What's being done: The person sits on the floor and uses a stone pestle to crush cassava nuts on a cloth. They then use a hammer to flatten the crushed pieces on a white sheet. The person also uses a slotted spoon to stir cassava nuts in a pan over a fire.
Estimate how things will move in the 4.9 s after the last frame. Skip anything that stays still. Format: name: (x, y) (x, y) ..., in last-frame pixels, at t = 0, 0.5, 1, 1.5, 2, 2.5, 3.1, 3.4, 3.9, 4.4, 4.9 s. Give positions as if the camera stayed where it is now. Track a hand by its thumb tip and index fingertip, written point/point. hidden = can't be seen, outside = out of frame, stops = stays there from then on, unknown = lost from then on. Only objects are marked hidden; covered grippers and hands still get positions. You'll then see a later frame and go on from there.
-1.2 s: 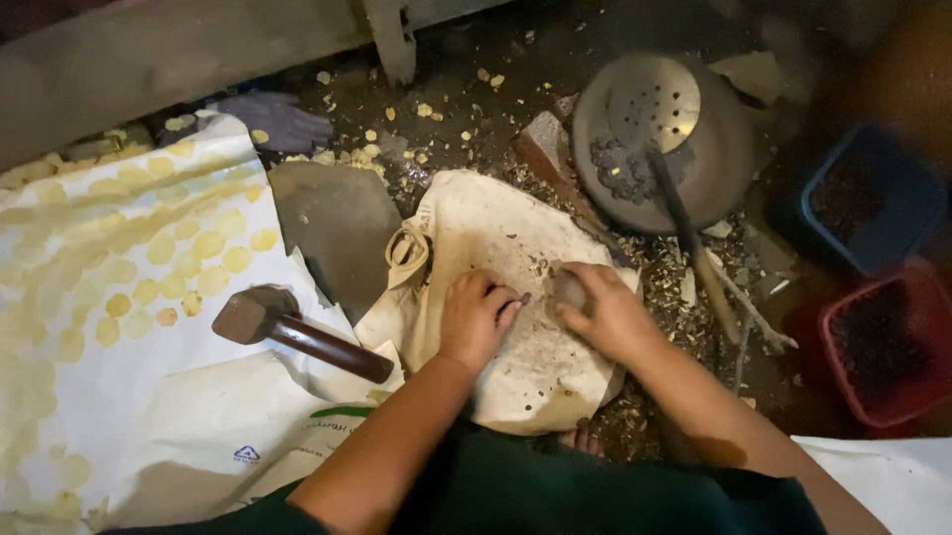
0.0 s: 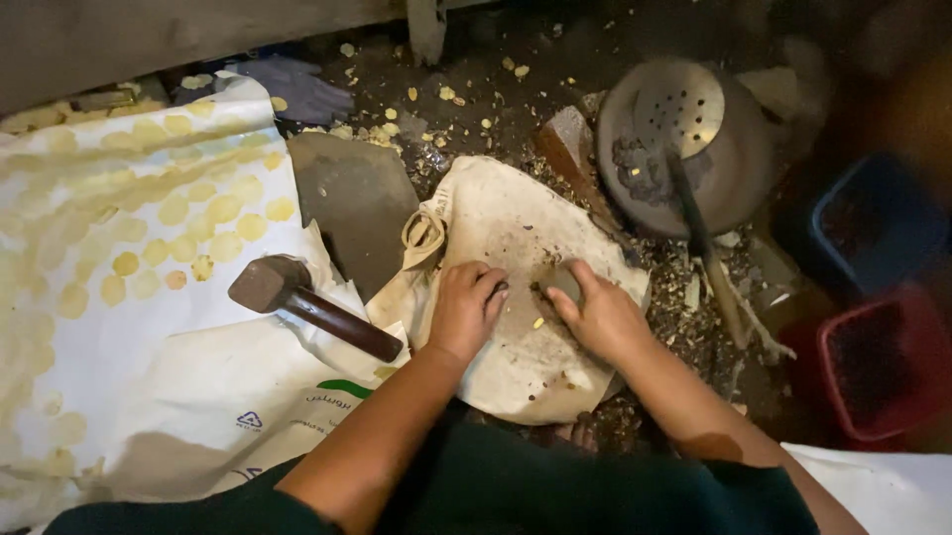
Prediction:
grey stone pestle: (562, 285) (551, 272) (550, 300) (543, 276) (550, 277) (521, 263) (576, 266) (548, 279) (580, 270) (585, 282) (590, 294)
handful of small cassava nuts: (501, 288) (503, 280) (527, 299) (537, 306) (537, 306) (537, 306) (537, 306) (537, 306) (537, 306) (563, 291) (543, 306)
left hand: (507, 292)/(507, 273) (502, 288)/(503, 278) (520, 291)/(515, 281) (493, 290)/(498, 278) (514, 282)/(511, 273) (486, 291)/(484, 282) (489, 285)/(492, 278) (513, 305)/(518, 292) (501, 283)/(504, 277) (562, 295)/(571, 285) (528, 300)/(541, 289)
right hand: (549, 298)/(559, 267) (546, 276)/(560, 256) (546, 315)/(552, 284) (537, 292)/(547, 265) (548, 288)/(557, 263) (523, 288)/(525, 253) (567, 277)/(578, 254) (549, 298)/(554, 271) (574, 296)/(580, 260) (587, 268)/(566, 279) (668, 182)/(695, 168)

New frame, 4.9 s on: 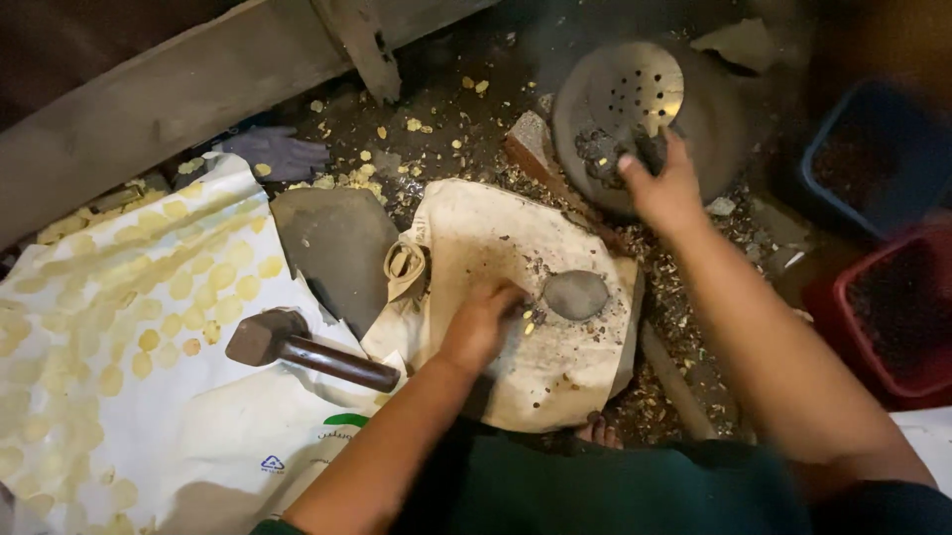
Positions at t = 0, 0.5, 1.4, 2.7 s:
hammer with dark brown handle: (303, 351) (303, 351) (303, 351) (283, 314)
handful of small cassava nuts: (527, 314) (509, 299) (481, 303) hidden
left hand: (512, 310)/(523, 297) (496, 306)/(507, 286) (477, 294)/(489, 294) (230, 340)/(234, 325)
right hand: (621, 171)/(648, 151) (524, 326)/(527, 313) (598, 169)/(613, 131) (279, 333)/(307, 298)

